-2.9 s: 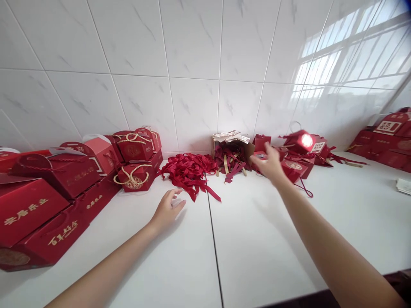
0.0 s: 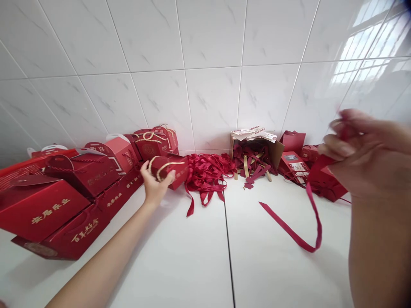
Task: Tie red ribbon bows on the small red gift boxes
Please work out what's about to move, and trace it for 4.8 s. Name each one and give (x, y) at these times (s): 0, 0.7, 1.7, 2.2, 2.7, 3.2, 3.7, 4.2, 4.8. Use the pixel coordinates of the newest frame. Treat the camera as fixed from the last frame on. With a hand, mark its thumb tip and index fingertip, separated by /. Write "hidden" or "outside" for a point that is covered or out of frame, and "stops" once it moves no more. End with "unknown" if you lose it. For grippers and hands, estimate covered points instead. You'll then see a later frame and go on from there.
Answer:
small red gift box with gold rope handles: (170, 170) (231, 208) (237, 225) (237, 221) (233, 224) (232, 226) (233, 227) (234, 227) (231, 242)
red satin ribbon: (317, 214) (297, 226) (282, 232) (272, 220) (282, 204) (244, 223) (241, 220) (206, 205) (233, 224)
left hand: (173, 171)/(149, 161) (208, 184)/(205, 177) (237, 209)/(240, 209) (218, 187)/(221, 187) (224, 212)/(219, 200) (205, 201)/(209, 197) (212, 199)/(213, 190) (184, 203)/(171, 202) (216, 216)/(207, 230)
right hand: (346, 119)/(327, 118) (259, 189)/(258, 188) (245, 202)/(240, 202) (226, 189)/(232, 198) (313, 143)/(301, 163) (222, 203)/(237, 209) (216, 202)/(232, 210) (244, 180)/(247, 186) (244, 227)/(254, 224)

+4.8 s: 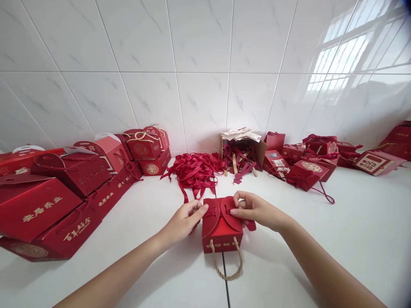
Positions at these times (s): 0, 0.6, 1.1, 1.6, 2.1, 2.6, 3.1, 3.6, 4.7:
small red gift box with gold rope handles: (222, 225) (224, 228) (222, 227) (223, 232) (222, 236) (222, 240) (226, 246) (223, 253) (223, 253)
red satin ribbon: (223, 210) (220, 208) (216, 205) (219, 206) (220, 207) (221, 211) (226, 214) (226, 218) (220, 219)
left hand: (208, 205)/(200, 218) (198, 242)/(194, 259) (187, 213)/(187, 204) (171, 188)/(174, 180) (188, 160)/(188, 153) (186, 147)/(191, 142) (178, 134)/(181, 133) (216, 165)/(220, 176) (137, 219)/(136, 232)
right hand: (232, 210)/(240, 209) (249, 228)/(258, 242) (248, 204)/(244, 192) (256, 192)/(261, 190) (255, 156)/(247, 155) (261, 140)/(252, 146) (291, 109)/(273, 107) (229, 168)/(223, 170) (291, 207)/(283, 203)

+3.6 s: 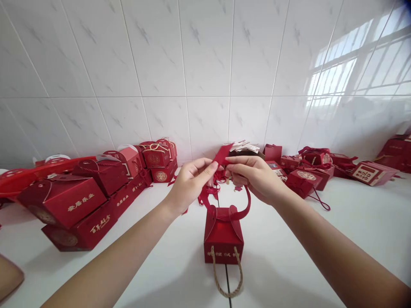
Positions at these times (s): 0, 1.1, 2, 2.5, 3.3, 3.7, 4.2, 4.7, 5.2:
red satin ribbon: (225, 201) (222, 212) (223, 216) (224, 221) (226, 222) (225, 218) (221, 219) (220, 221) (212, 228)
left hand: (218, 164)/(221, 173) (157, 209)/(154, 222) (215, 215)/(204, 217) (206, 228)/(202, 232) (217, 226)/(230, 223) (222, 220)/(232, 227) (205, 216)/(205, 220) (210, 211)/(205, 222) (201, 197)/(204, 189)
right hand: (227, 166)/(223, 169) (280, 203)/(276, 203) (237, 216)/(236, 207) (253, 224)/(260, 240) (232, 228)/(231, 233) (233, 228)/(237, 229) (246, 222)/(246, 224) (236, 210)/(238, 219) (216, 252)/(208, 219)

